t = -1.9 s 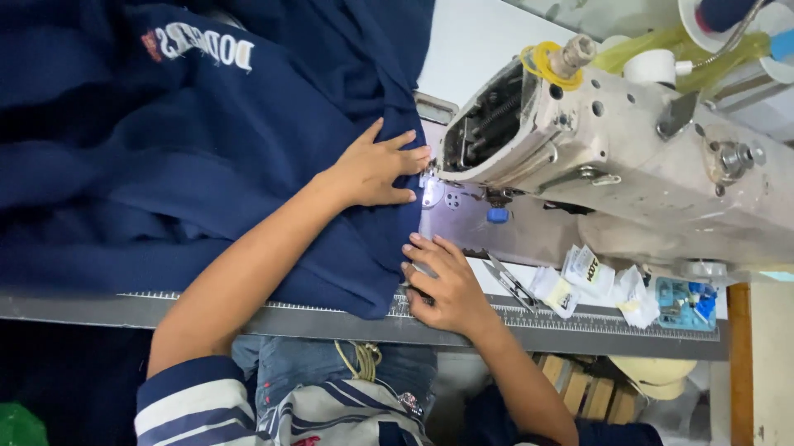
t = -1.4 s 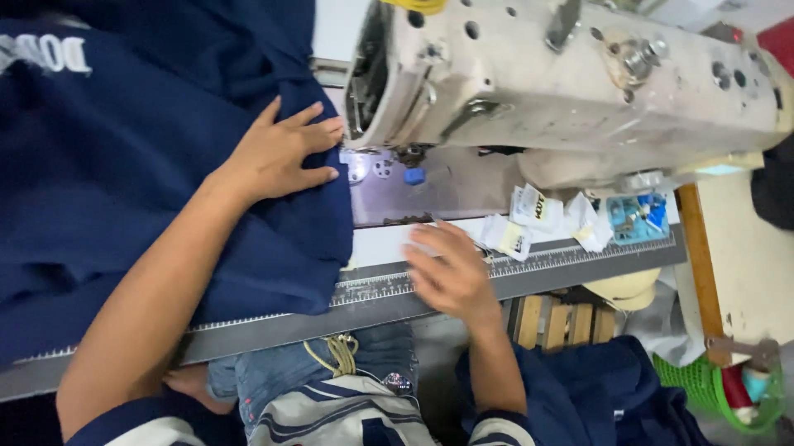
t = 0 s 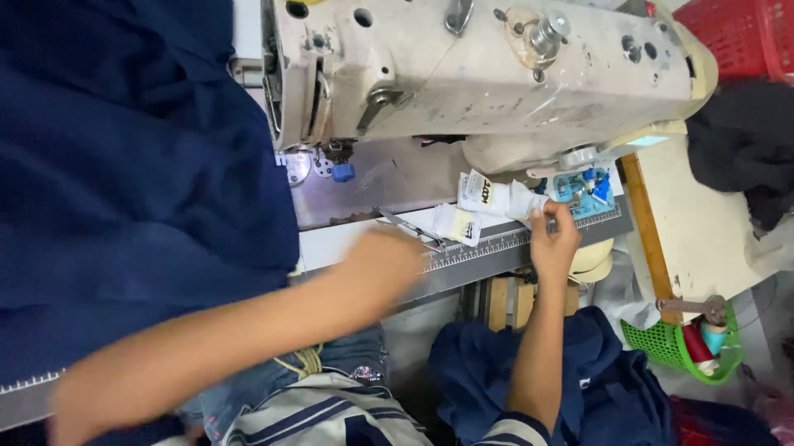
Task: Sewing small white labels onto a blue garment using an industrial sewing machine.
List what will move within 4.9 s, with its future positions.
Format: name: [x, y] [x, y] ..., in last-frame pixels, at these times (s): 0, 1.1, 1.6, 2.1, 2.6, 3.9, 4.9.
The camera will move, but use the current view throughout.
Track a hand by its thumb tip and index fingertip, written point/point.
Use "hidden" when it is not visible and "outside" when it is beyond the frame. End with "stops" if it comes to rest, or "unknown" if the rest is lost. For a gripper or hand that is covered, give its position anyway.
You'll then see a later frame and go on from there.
bundle of white labels: [527, 203] [547, 204] [547, 206] [536, 212] [538, 215] [539, 209] [529, 213]
left hand: [404, 264]/[410, 261] [528, 211]/[551, 184] [532, 215]/[535, 210] [535, 201]/[534, 203] [536, 199]/[523, 204] [531, 217]/[521, 202] [519, 204]/[520, 210]
right hand: [539, 211]/[540, 212] [534, 220]/[535, 220] [535, 226]/[545, 219] [517, 229]/[518, 237] [521, 239]/[530, 238] [537, 227]/[543, 228] [519, 219]/[528, 200]

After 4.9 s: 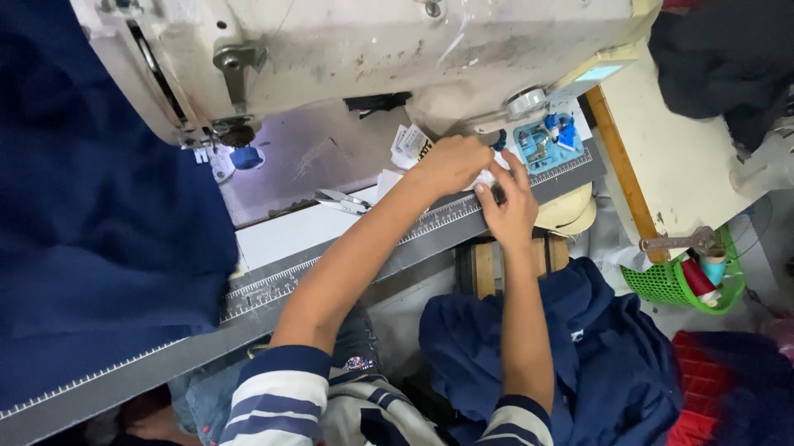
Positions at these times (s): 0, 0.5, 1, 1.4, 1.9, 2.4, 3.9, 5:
white printed care label: hidden hidden hidden [255, 214] [206, 191] [184, 185] stops
white care label with yellowish patch: hidden hidden hidden hidden hidden hidden [444, 154] [462, 203]
yellow tape strip with black writing: [424, 149] [424, 149] [424, 149] [424, 149] [420, 154] [416, 159] hidden [459, 201]
stack of white printed labels: [411, 146] [411, 146] [411, 146] [411, 146] [402, 154] [402, 161] [419, 160] [403, 163]
left hand: [478, 167]/[480, 173] [481, 171]/[485, 169] [472, 158]/[478, 154] [213, 206]/[207, 190] [185, 196]/[171, 170] [344, 192]/[355, 165] [413, 155]/[411, 117] [445, 209]/[468, 191]
right hand: [478, 182]/[485, 161] [471, 181]/[490, 153] [462, 177]/[480, 152] [474, 178]/[503, 152] [400, 155]/[410, 133] [408, 138]/[424, 143] [450, 158]/[448, 162] [480, 204]/[465, 216]

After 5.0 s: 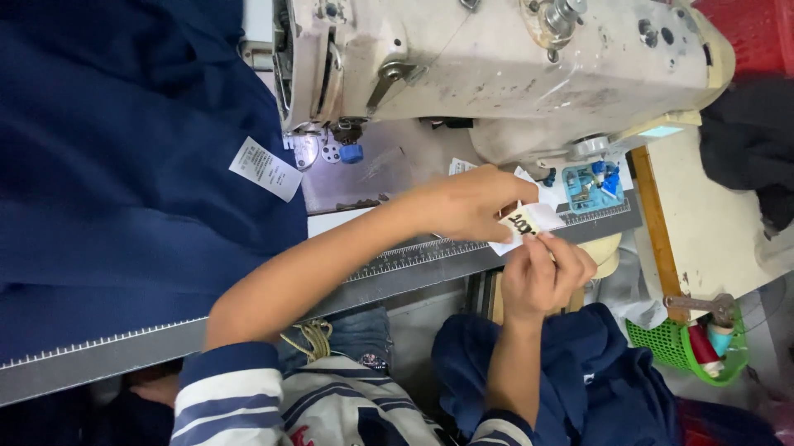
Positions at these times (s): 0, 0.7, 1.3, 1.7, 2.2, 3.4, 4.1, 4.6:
white care label with yellowish patch: [525, 227] [461, 241] [364, 245] [313, 201] [296, 172] [285, 192] [292, 198] [326, 201]
yellow tape strip with black writing: [521, 224] [455, 249] [362, 248] [311, 203] [295, 172] [290, 202] [304, 210] [348, 209]
left hand: [509, 229]/[533, 217] [444, 264]/[472, 230] [334, 245]/[358, 198] [291, 204]/[293, 152] [281, 194]/[260, 138] [283, 203]/[268, 134] [277, 212]/[271, 140] [279, 215]/[283, 149]
right hand: [542, 231]/[526, 239] [452, 262]/[467, 252] [391, 242]/[401, 221] [344, 208]/[355, 184] [300, 202]/[317, 186] [302, 209]/[305, 207] [316, 203]/[321, 213] [371, 203]/[379, 211]

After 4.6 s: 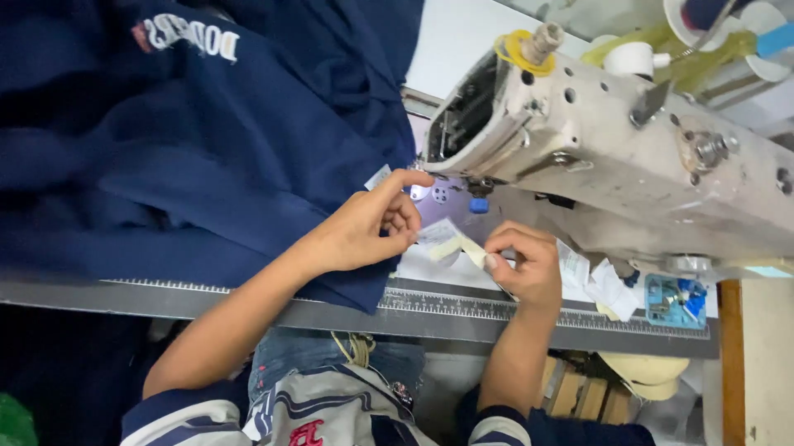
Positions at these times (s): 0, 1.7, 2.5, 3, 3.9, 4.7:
yellow tape strip with black writing: [462, 248] hidden [586, 336] [546, 299] [521, 309] [508, 317]
stack of white printed labels: [572, 268] [576, 270] [540, 291] [534, 279] [518, 297] [515, 302]
left hand: [409, 235]/[431, 184] [548, 273]/[564, 256] [565, 270]/[559, 288] [537, 257]/[524, 283] [527, 272]/[518, 301] [515, 288]/[518, 310]
right hand: [483, 250]/[485, 259] outside [607, 350]/[604, 336] [539, 339]/[550, 307] [536, 338]/[527, 326] [519, 338]/[514, 321]

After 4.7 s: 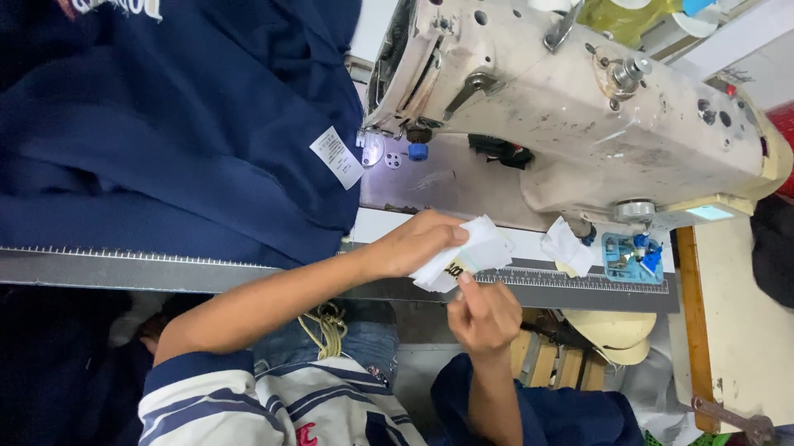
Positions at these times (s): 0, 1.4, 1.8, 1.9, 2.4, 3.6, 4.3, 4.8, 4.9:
white printed care label: [336, 157] [336, 157] [347, 153] [348, 170] [367, 179] [363, 181] [340, 164] [359, 139] [371, 142]
white care label with yellowish patch: hidden hidden [319, 149] [328, 147] [357, 174] [360, 175] [335, 192] [380, 178] [375, 176]
stack of white printed labels: [463, 254] [531, 229] [521, 210] stops
left hand: [459, 236]/[465, 261] [502, 224]/[538, 186] [316, 164]/[331, 130] [331, 160]/[335, 143] [345, 173]/[349, 150] [342, 165]/[346, 160] [355, 167]/[350, 157] [335, 139]/[327, 106] [343, 143]/[341, 114]

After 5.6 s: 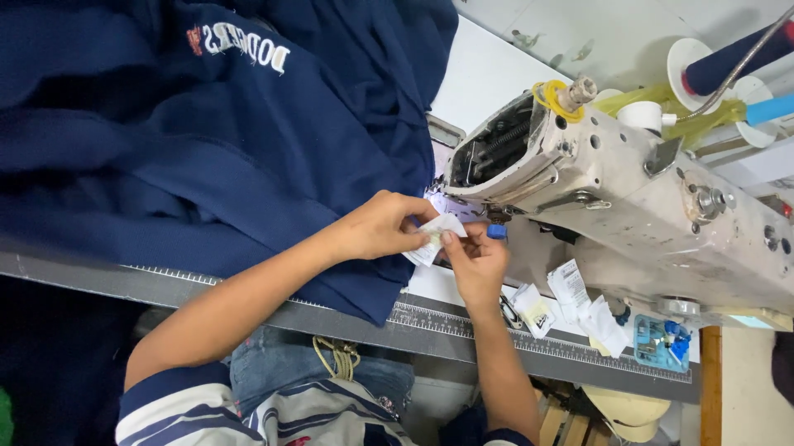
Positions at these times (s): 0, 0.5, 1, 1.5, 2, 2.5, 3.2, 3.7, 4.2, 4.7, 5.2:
white printed care label: [434, 227] [426, 216] [425, 213] [429, 220] [417, 257] [425, 256] [435, 248] [431, 231] [431, 235] [431, 235] [425, 258]
white care label with yellowish patch: [434, 242] [453, 237] [451, 271] [434, 281] [419, 258] [426, 260] [434, 250] [431, 235] [431, 239] [431, 239] [424, 262]
bundle of black labels: [560, 233] [560, 233] [560, 233] [560, 233] [560, 233] [560, 233] [558, 224] [540, 237] [529, 243] [532, 243] [539, 248]
left hand: [429, 240]/[439, 227] [426, 217]/[428, 208] [418, 217]/[428, 200] [430, 213]/[436, 213] [427, 232]/[444, 228] [440, 245]/[433, 242] [439, 231]/[436, 240] [432, 216]/[428, 225] [432, 222]/[429, 228] [433, 224]/[427, 228] [434, 245]/[435, 247]
right hand: [447, 232]/[454, 230] [476, 232]/[481, 234] [470, 267]/[476, 270] [452, 275]/[457, 275] [444, 245]/[443, 244] [444, 245]/[451, 247] [488, 208]/[498, 210] [479, 227]/[492, 227] [512, 205]/[531, 210] [542, 210]/[563, 218] [471, 277]/[465, 280]

